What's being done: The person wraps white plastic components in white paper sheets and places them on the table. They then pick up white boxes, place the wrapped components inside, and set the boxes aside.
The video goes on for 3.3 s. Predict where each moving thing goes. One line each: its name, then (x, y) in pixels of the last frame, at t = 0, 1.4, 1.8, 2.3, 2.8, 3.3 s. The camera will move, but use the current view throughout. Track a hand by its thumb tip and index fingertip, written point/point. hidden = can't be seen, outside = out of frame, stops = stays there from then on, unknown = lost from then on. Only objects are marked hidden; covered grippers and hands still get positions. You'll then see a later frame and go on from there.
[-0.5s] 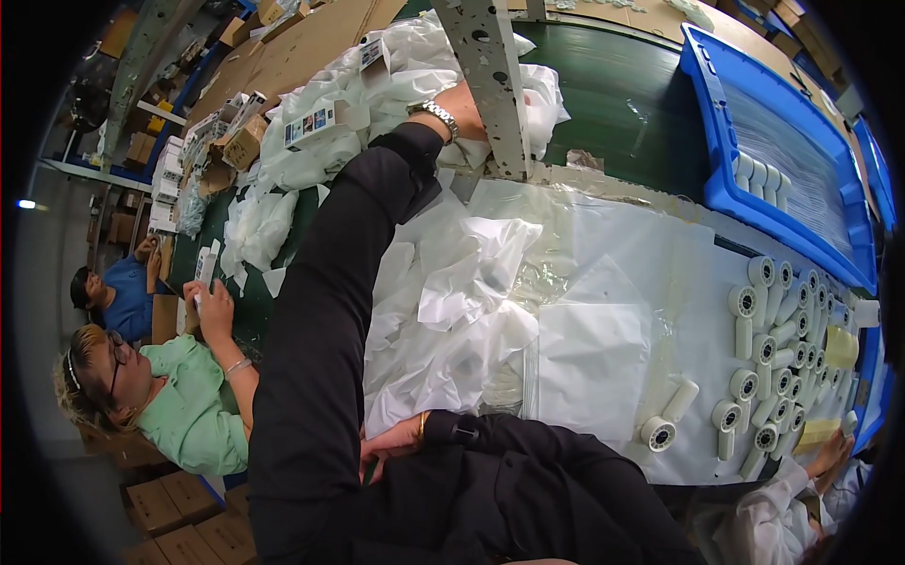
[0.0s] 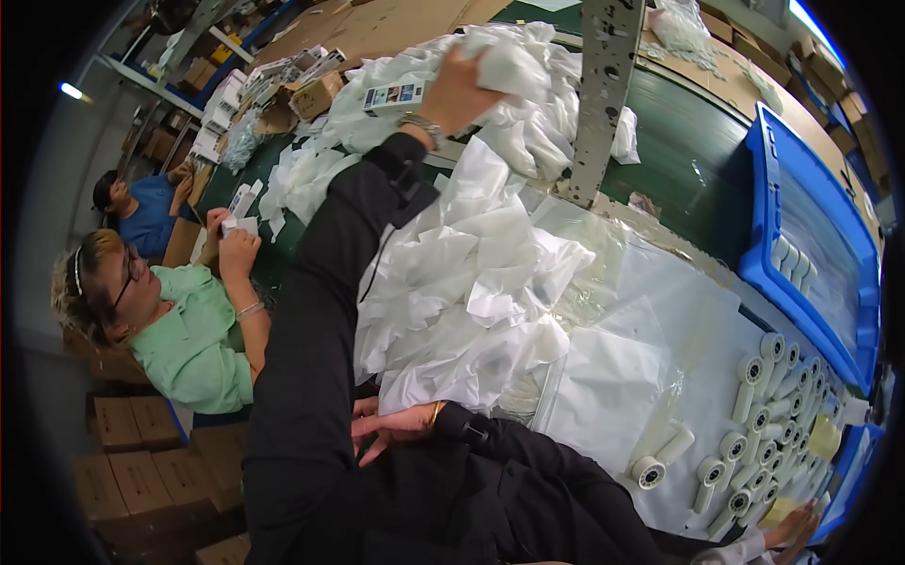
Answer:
bunch of white paper-wrapped components: (523, 130) (529, 126) (532, 120) (510, 107) (387, 111) (321, 157)
left hand: (511, 93)/(508, 53) (497, 151)/(543, 127) (492, 143)/(531, 118) (492, 119)/(515, 116) (352, 98)/(371, 82) (318, 156)/(303, 126)
right hand: (344, 429)/(344, 432) (343, 428)/(328, 434) (348, 422)/(347, 424) (341, 422)/(340, 423) (338, 422)/(330, 421) (343, 419)/(329, 418)

